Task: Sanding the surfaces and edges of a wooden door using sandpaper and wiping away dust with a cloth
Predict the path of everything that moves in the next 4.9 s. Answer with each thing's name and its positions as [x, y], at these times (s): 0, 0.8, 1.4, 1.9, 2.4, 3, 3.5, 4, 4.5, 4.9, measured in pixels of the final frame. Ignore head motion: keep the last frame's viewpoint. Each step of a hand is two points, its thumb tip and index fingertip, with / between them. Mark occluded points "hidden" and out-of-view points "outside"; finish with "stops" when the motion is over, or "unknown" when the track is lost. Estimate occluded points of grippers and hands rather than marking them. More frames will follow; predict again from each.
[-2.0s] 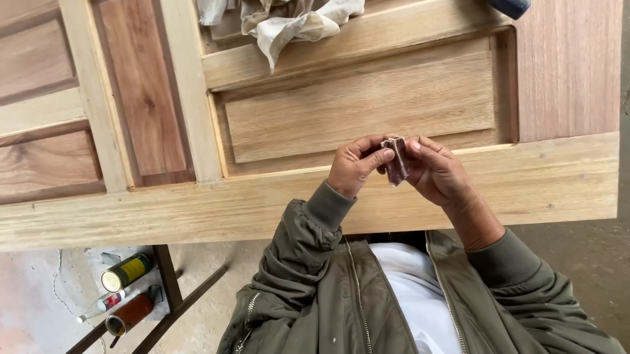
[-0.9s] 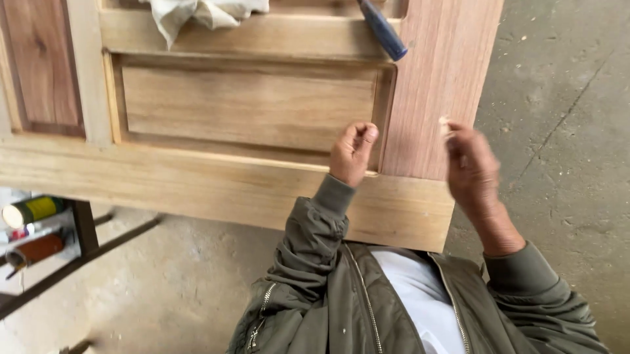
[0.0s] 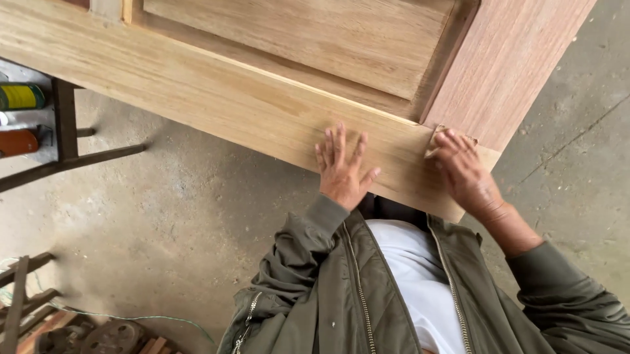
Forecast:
folded sandpaper piece: [449, 144] [389, 137] [351, 133] [363, 132] [439, 160] [463, 182] [372, 179] [401, 203] [428, 216] [430, 201]
left hand: [380, 166]/[362, 131] [468, 308]/[481, 265] [365, 233]/[356, 217] [365, 243]/[358, 232] [357, 246]/[353, 234] [357, 249]/[353, 236] [360, 218]/[344, 198] [391, 211]/[388, 206] [423, 215]/[424, 210] [419, 201]/[418, 197]

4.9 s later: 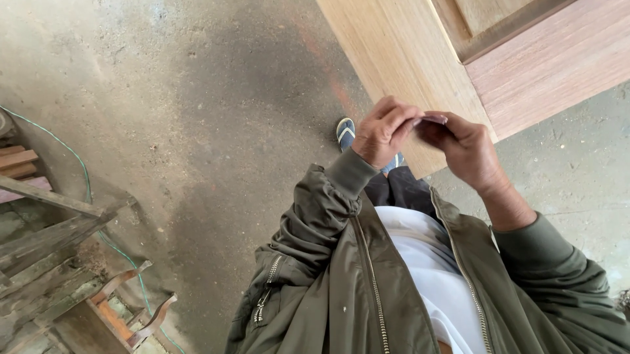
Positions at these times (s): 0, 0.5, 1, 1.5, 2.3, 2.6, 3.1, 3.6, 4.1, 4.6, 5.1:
folded sandpaper piece: [431, 121] [405, 93] [445, 152] [380, 25] [401, 114] [397, 121] [418, 159] outside [407, 140] [438, 165] [430, 143]
left hand: [419, 119]/[423, 113] [336, 135]/[338, 131] [340, 133]/[344, 130] [334, 132]/[340, 128] [354, 159]/[356, 153] [348, 159]/[350, 153] [342, 150]/[344, 147] [300, 119]/[306, 117] [307, 103]/[314, 103] [312, 102]/[319, 103] [316, 104]/[322, 106]
right hand: [426, 130]/[416, 117] [396, 109]/[396, 90] [445, 160]/[429, 146] [379, 45]/[370, 31] [401, 131]/[388, 117] [391, 143]/[382, 128] [412, 174]/[401, 161] outside [399, 151]/[392, 129] [424, 173]/[422, 154] [421, 149]/[420, 133]

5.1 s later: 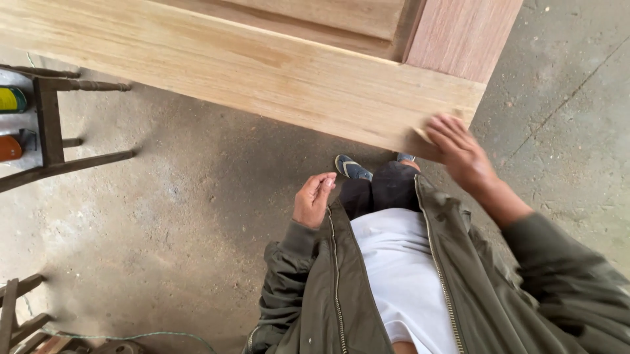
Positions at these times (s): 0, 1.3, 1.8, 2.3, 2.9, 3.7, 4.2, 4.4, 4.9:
folded sandpaper piece: [436, 130] [404, 87] [436, 86] [461, 116] [455, 155] [319, 125] [387, 140] [305, 120] [351, 123]
left hand: [328, 179]/[333, 175] [332, 179]/[337, 175] [322, 184]/[327, 180] [318, 184]/[325, 180] [322, 180]/[329, 177] [295, 205]/[302, 200] [279, 210]/[285, 204] [269, 209]/[276, 202] [261, 172]/[266, 166]
right hand: [434, 140]/[422, 130] [402, 100]/[394, 89] [427, 98]/[420, 88] [454, 126]/[443, 114] [451, 166]/[441, 155] [326, 138]/[305, 127] [394, 149]/[369, 143] [315, 128]/[293, 128] [351, 138]/[334, 129]

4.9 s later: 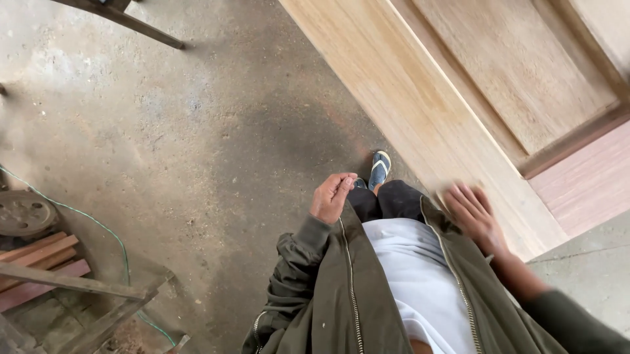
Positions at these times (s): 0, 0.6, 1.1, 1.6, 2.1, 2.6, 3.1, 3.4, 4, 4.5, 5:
folded sandpaper piece: [459, 199] [427, 153] [377, 60] [415, 117] [465, 157] [423, 82] [417, 59] [456, 117] [431, 79] [398, 44] [404, 48]
left hand: [352, 180]/[355, 176] [318, 243]/[313, 246] [294, 236]/[300, 233] [299, 223]/[295, 231] [292, 196]/[297, 199] [279, 184]/[283, 190] [270, 177]/[273, 184] [266, 176]/[267, 182] [267, 179]/[270, 183] [279, 168]/[273, 172] [238, 150]/[243, 148]
right hand: [448, 209]/[440, 193] [420, 166]/[415, 149] [372, 81]/[367, 66] [406, 133]/[404, 113] [455, 166]/[452, 148] [415, 97]/[413, 77] [412, 84]/[411, 55] [447, 129]/[446, 105] [423, 93]/[422, 71] [390, 56]/[383, 42] [393, 64]/[390, 39]

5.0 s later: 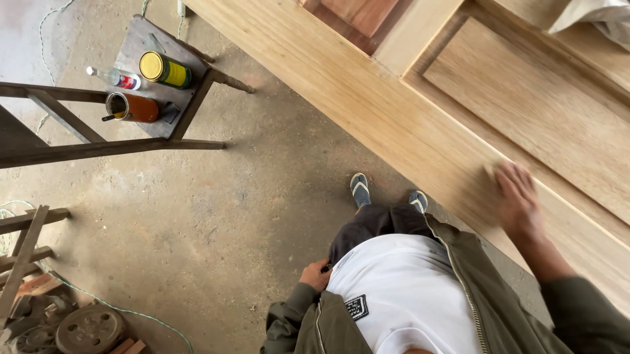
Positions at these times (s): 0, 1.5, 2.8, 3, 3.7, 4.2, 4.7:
folded sandpaper piece: [506, 174] [484, 176] [397, 89] [457, 138] [393, 92] [389, 86] [395, 90]
left hand: [336, 268]/[335, 261] [319, 258]/[318, 249] [309, 216]/[310, 213] [307, 209]/[309, 206] [291, 218]/[292, 215] [288, 212]/[290, 209] [296, 211]/[298, 208]
right hand: [494, 185]/[490, 169] [470, 185]/[467, 173] [387, 106]/[385, 90] [447, 143]/[453, 129] [381, 99]/[378, 89] [380, 93]/[376, 82] [393, 102]/[386, 88]

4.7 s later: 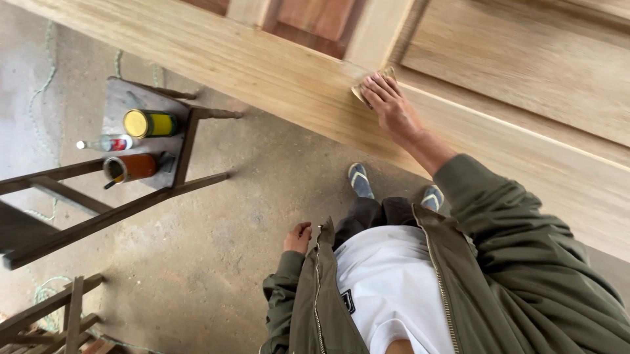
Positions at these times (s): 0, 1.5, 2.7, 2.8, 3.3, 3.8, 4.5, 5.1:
folded sandpaper piece: [373, 88] [430, 128] [373, 98] [411, 120] outside [389, 114] [578, 182] [457, 136]
left hand: [309, 228]/[310, 224] [343, 235]/[343, 231] [354, 264]/[354, 260] [365, 262]/[365, 258] [412, 258]/[410, 253] [374, 271]/[373, 265] [405, 261]/[403, 255] [381, 267]/[381, 262]
right hand: [374, 100]/[363, 88] [434, 144]/[419, 131] [379, 109]/[361, 100] [412, 132]/[399, 122] [625, 228]/[612, 211] [385, 130]/[377, 119] [576, 199]/[558, 182] [453, 152]/[441, 140]

